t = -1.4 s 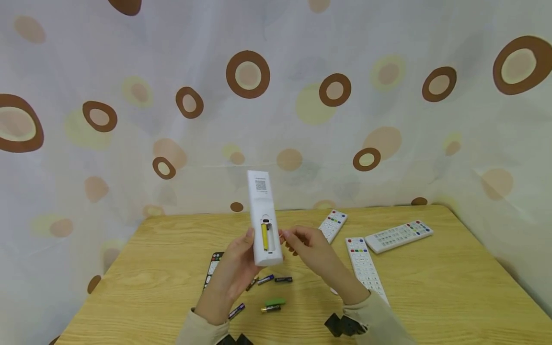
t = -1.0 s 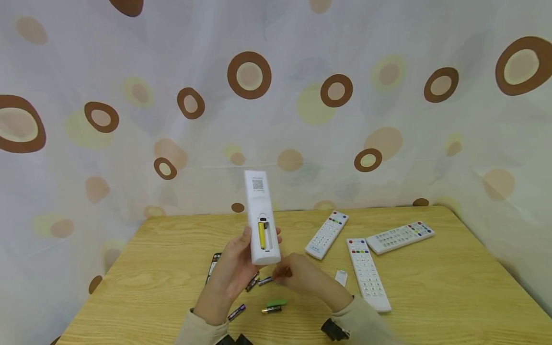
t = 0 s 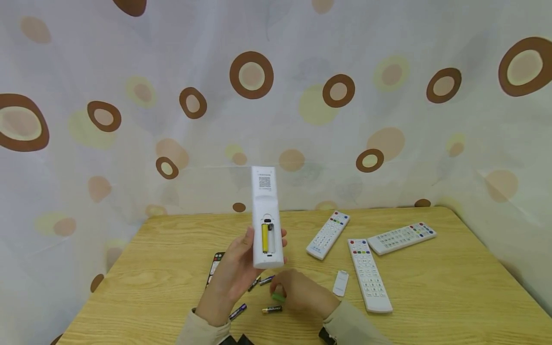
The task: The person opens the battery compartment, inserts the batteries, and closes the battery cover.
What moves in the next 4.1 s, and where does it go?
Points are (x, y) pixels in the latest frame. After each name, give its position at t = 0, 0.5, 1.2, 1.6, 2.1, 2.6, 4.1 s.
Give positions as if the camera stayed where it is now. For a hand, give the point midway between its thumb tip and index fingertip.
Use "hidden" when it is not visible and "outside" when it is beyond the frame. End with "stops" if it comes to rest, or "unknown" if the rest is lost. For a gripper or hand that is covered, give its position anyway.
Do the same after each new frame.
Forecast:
long white remote control: (267, 217) (268, 218) (270, 218) (271, 220) (273, 220) stops
yellow battery: (265, 238) (266, 239) (267, 240) (270, 241) (273, 242) (276, 243) (281, 243)
green battery: (279, 298) (279, 291) (294, 238) (295, 230) (284, 242) stops
left hand: (268, 219) (269, 220) (271, 221) (274, 223) (279, 225) (281, 227) (285, 227)
right hand: (283, 292) (283, 289) (299, 239) (303, 233) (294, 247) (289, 251) (295, 237)

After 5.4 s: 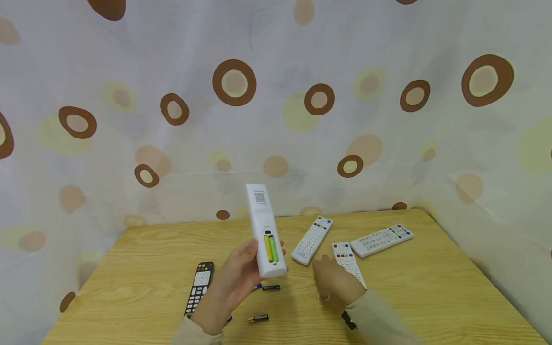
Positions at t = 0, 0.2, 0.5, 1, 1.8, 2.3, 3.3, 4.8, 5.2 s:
long white remote control: (265, 230) (266, 231) (268, 233) (269, 234) (271, 234) (270, 233) (274, 236) stops
green battery: (273, 248) (275, 250) (276, 251) (278, 253) (278, 252) (279, 251) (282, 254) (282, 269) hidden
white battery cover: (324, 297) (324, 295) (322, 291) (321, 285) (313, 263) (310, 238) (300, 249) (288, 249) (286, 253)
left hand: (271, 231) (272, 232) (273, 234) (274, 235) (275, 235) (275, 234) (279, 237) stops
right hand: (325, 282) (325, 283) (325, 280) (327, 275) (318, 261) (317, 236) (297, 233) (291, 232) (287, 236)

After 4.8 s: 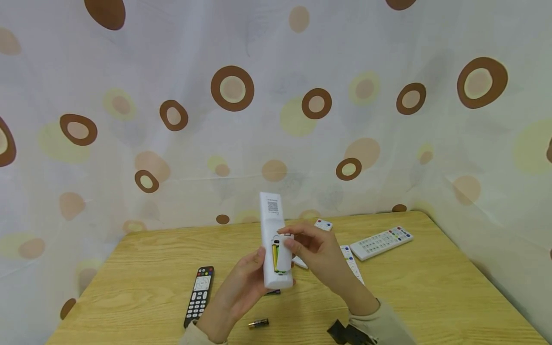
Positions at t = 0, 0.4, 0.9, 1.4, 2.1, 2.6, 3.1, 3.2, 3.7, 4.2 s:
long white remote control: (275, 240) (275, 240) (275, 237) (275, 239) (271, 241) (259, 245) (240, 251) (236, 253) (224, 271) (224, 280)
white battery cover: (285, 253) (283, 257) (281, 257) (278, 258) (276, 261) hidden hidden hidden hidden hidden
left hand: (279, 242) (280, 242) (281, 242) (280, 244) (277, 246) (269, 249) (250, 255) (245, 257) (233, 276) (236, 284)
right hand: (290, 236) (286, 240) (284, 241) (287, 235) (282, 242) (272, 252) (269, 265) (269, 265) (269, 270) (268, 273)

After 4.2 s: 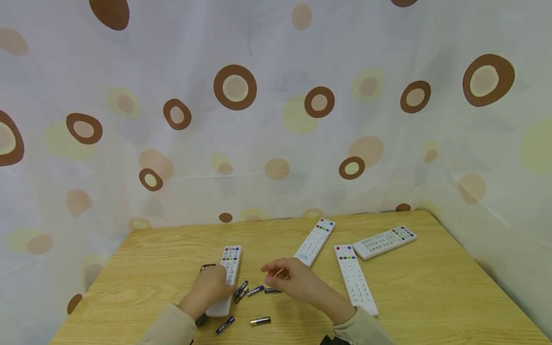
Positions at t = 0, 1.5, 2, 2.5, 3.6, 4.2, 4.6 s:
left hand: (239, 282) (245, 283) (256, 271) (287, 251) unknown
right hand: (270, 271) (274, 274) (281, 272) (293, 260) (307, 240) (307, 235) (310, 233)

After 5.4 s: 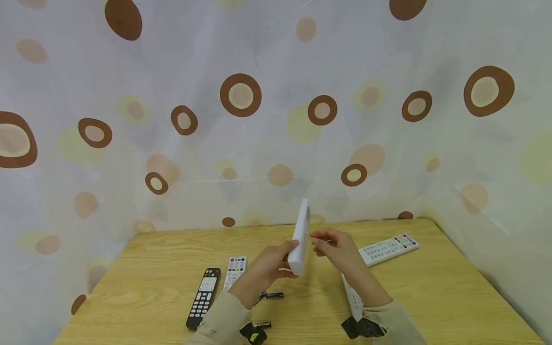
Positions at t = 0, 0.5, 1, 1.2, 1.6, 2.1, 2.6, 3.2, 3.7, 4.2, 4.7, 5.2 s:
shorter white remote control: (300, 238) (292, 236) (285, 240) (285, 243) (289, 245) (290, 245) (290, 245) (286, 242) (280, 241) (275, 243) stops
white battery cover: hidden (298, 250) (290, 255) (290, 258) (293, 259) (294, 259) (293, 260) (294, 256) (303, 252) (312, 264) (323, 290) (334, 307)
left hand: (305, 242) (296, 239) (289, 246) (289, 249) (292, 250) (295, 252) (296, 254) (291, 248) (284, 245) (278, 246) stops
right hand: (318, 235) (306, 237) (294, 253) (295, 255) (298, 257) (299, 257) (299, 258) (303, 244) (308, 238) (314, 251) (324, 275) (328, 286)

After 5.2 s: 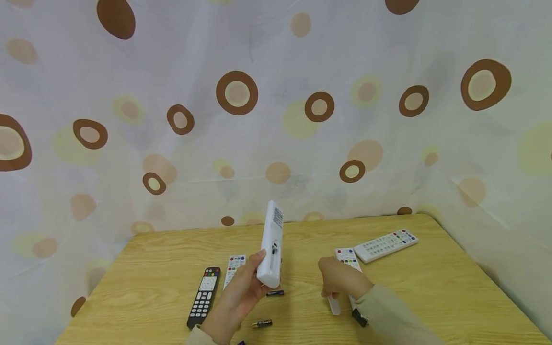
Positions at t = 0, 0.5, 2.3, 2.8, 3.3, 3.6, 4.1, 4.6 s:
shorter white remote control: (271, 243) (268, 242) (254, 234) stops
black battery: (275, 293) (275, 293) hidden hidden hidden hidden (282, 283) (290, 252)
left hand: (274, 247) (270, 245) (257, 237) stops

